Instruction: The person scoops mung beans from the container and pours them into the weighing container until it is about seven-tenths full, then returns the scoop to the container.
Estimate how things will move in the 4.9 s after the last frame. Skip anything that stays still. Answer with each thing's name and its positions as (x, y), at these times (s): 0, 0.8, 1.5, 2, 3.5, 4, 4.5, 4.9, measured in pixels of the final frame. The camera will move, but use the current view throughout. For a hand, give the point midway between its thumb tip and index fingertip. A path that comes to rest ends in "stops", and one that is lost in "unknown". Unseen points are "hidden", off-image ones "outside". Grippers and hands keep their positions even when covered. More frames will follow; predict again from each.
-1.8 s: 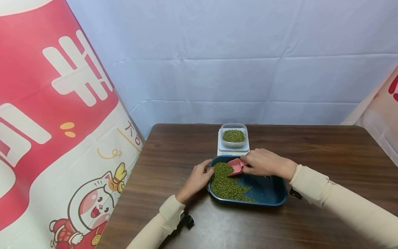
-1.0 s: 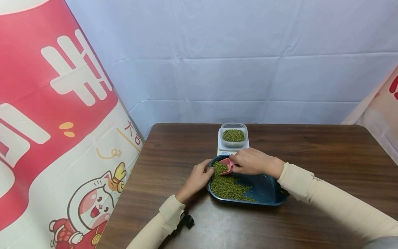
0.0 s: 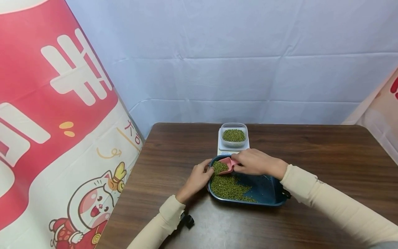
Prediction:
pink plastic scoop: (227, 165) (228, 163) (233, 160) (235, 158) (244, 129) stops
right hand: (241, 166) (245, 164) (251, 162) (253, 159) (260, 133) (262, 128) stops

